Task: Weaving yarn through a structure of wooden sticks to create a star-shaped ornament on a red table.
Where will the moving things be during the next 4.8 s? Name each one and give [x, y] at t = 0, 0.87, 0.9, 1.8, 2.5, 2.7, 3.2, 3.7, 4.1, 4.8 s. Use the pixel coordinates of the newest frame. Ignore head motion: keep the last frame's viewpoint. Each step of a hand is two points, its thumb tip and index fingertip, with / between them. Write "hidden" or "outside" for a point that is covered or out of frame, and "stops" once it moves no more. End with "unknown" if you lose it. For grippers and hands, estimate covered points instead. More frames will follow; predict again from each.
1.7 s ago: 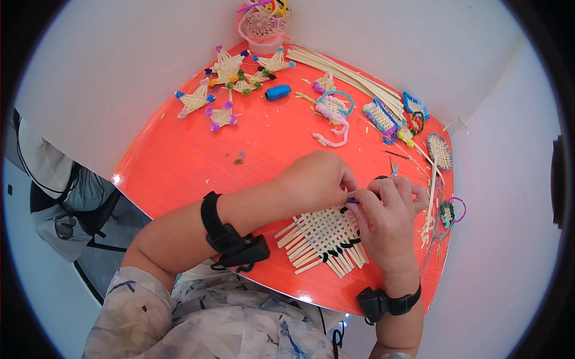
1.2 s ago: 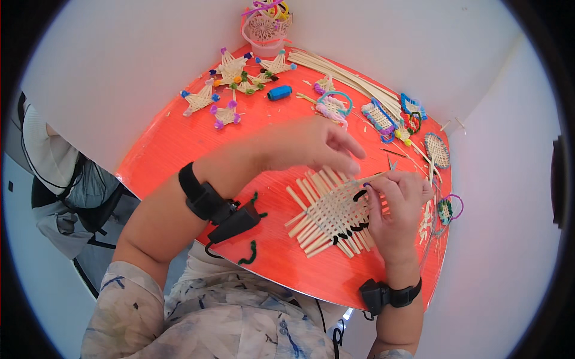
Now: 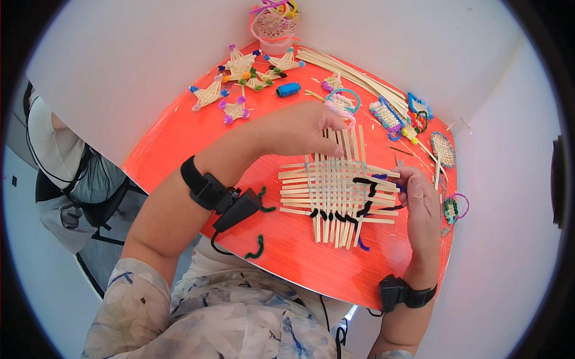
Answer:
woven wooden stick lattice with black trim: [336, 188] [335, 205] [335, 204] [329, 206] [329, 205] [328, 207] [327, 210] [325, 213] stops
dark purple pipe cleaner: [400, 188] [376, 186] [376, 186] [386, 182] [374, 195] [374, 197] [374, 199] [380, 206] stops
left hand: [340, 155]/[343, 154] [342, 177]/[345, 176] [342, 177]/[345, 175] [335, 179]/[338, 176] [337, 179]/[339, 177] [336, 180]/[339, 178] [334, 181]/[337, 179] [334, 185]/[336, 183] stops
right hand: [412, 173]/[397, 175] [384, 187]/[380, 184] [384, 187]/[379, 183] [380, 187]/[371, 187] [374, 201]/[364, 182] [376, 203]/[368, 189] [369, 204]/[365, 194] [359, 211]/[359, 203] [363, 210]/[361, 205] [361, 208]/[360, 209]

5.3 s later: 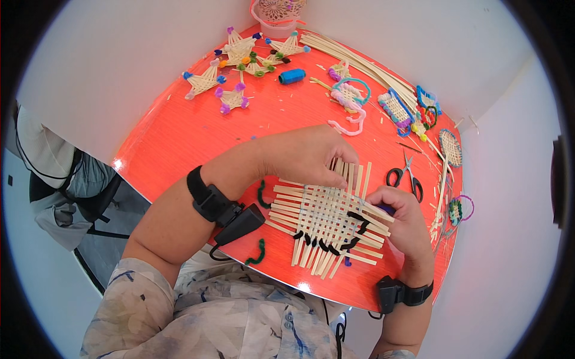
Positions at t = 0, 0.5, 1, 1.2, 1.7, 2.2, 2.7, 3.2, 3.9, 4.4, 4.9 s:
woven wooden stick lattice with black trim: [328, 216] [330, 217] [329, 220] [340, 209] [344, 198] [347, 187] [343, 211] [345, 222] [339, 232] [337, 235] [341, 231]
dark purple pipe cleaner: [387, 209] [386, 212] [385, 211] [369, 194] [393, 196] [399, 201] [402, 202] [369, 196] [360, 197] [361, 200] hidden
left hand: [343, 187]/[343, 183] [344, 189]/[344, 183] [342, 191]/[345, 184] [352, 177]/[365, 154] [362, 190]/[367, 185] [355, 177]/[364, 172] [366, 189]/[382, 174] [359, 199]/[371, 182] [350, 206]/[350, 195] [353, 210]/[352, 204] [357, 205]/[355, 197]
right hand: [365, 210]/[364, 210] [363, 214]/[362, 207] [366, 213]/[370, 183] [372, 203]/[378, 178] [378, 191]/[385, 175] [381, 187]/[376, 185] [381, 195]/[376, 192] [379, 192]/[381, 185] [382, 197]/[375, 192] [376, 209]/[370, 200] [368, 208]/[372, 198]

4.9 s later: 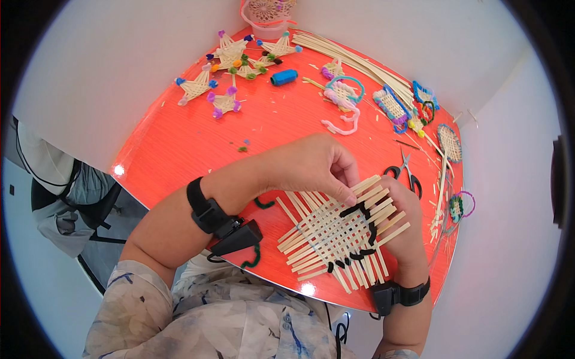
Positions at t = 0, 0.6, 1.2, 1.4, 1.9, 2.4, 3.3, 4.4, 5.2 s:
woven wooden stick lattice with black trim: [337, 232] [332, 245] [324, 240] [326, 238] [330, 229] [334, 237] [328, 232] [325, 238] [320, 232]
dark purple pipe cleaner: hidden hidden [368, 206] [368, 201] [367, 284] [405, 278] [390, 166] [376, 183] [394, 170]
left hand: [352, 206]/[350, 198] [351, 209]/[352, 200] [347, 219]/[349, 208] [344, 215]/[348, 205] [354, 191]/[361, 190] [353, 200]/[360, 195] [348, 197]/[348, 191] [357, 194]/[368, 193] [341, 212]/[353, 192]
right hand: [364, 209]/[368, 198] [367, 215]/[368, 209] [358, 208]/[353, 207] [357, 206]/[353, 199] [369, 206]/[371, 193] [364, 210]/[366, 204] [364, 207]/[367, 189] [368, 204]/[379, 193] [358, 212]/[350, 206]

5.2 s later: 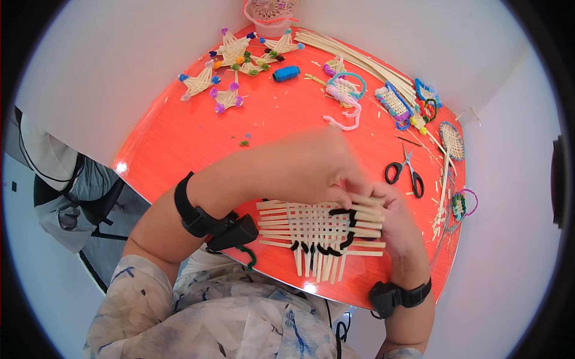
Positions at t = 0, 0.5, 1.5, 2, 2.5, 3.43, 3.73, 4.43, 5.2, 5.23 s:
woven wooden stick lattice with black trim: [319, 227] [373, 145] [367, 140] [348, 151] [350, 145] [342, 123] [338, 119] [356, 143] [360, 137] [361, 137]
dark purple pipe cleaner: [394, 165] [402, 159] [410, 185] [391, 183] [402, 180] [412, 185] [409, 184] [413, 184] [388, 171] [386, 170]
left hand: [340, 207]/[352, 187] [338, 97]/[325, 92] [321, 98]/[357, 115] [335, 155]/[353, 135] [340, 148]/[351, 123] [337, 131]/[341, 105] [334, 128]/[338, 108] [343, 151]/[344, 142] [350, 146]/[355, 135] [352, 146]/[357, 134]
right hand: [358, 207]/[350, 201] [398, 171]/[401, 164] [389, 175]/[397, 171] [377, 181]/[382, 174] [386, 175]/[390, 169] [398, 172]/[404, 169] [396, 172]/[401, 168] [399, 173]/[398, 164] [385, 176]/[388, 163] [383, 176]/[386, 161]

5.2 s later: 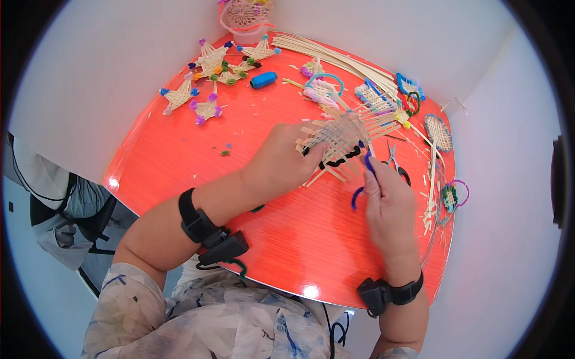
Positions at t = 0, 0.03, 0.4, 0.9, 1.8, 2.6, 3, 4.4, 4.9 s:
woven wooden stick lattice with black trim: [341, 137] [341, 137] [345, 147] [344, 140] [345, 153] [350, 156] [349, 153] [337, 157] [334, 152]
dark purple pipe cleaner: [371, 169] [369, 168] [370, 171] [389, 182] [375, 196] [391, 187] [388, 176] [406, 164] [414, 176]
left hand: [330, 148]/[336, 135] [332, 147]/[338, 134] [329, 152]/[350, 132] [332, 151]/[342, 135] [330, 157]/[340, 149] [336, 164]/[352, 146] [333, 163]/[344, 149] [324, 162]/[326, 151] [322, 157]/[324, 146]
right hand: [368, 174]/[371, 161] [366, 174]/[368, 160] [363, 177]/[368, 155] [376, 173]/[375, 159] [379, 170]/[382, 167] [372, 171]/[378, 169] [375, 171]/[382, 168] [405, 163]/[410, 153] [401, 167]/[401, 163]

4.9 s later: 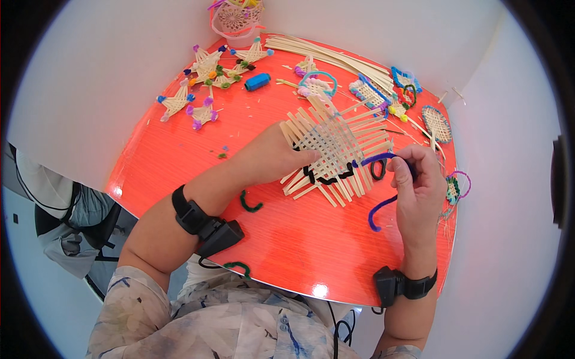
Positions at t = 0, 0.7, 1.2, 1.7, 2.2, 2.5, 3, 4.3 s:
woven wooden stick lattice with black trim: [331, 149] [325, 138] [321, 133] [320, 130] [328, 144] [332, 147] [333, 149] [336, 154]
dark purple pipe cleaner: [411, 169] [425, 191] [413, 171] [407, 152] [396, 150] [398, 153] [396, 154] [383, 179]
left hand: [319, 154]/[320, 144] [315, 146]/[320, 122] [311, 143]/[315, 116] [308, 138]/[312, 124] [317, 149]/[320, 135] [322, 154]/[326, 142] [322, 154]/[325, 145] [330, 166]/[336, 154]
right hand: [398, 160]/[398, 156] [413, 158]/[406, 154] [455, 154]/[452, 140] [416, 160]/[414, 168] [382, 166]/[382, 160] [376, 171]/[377, 168] [374, 172]/[375, 169] [368, 172]/[376, 173]

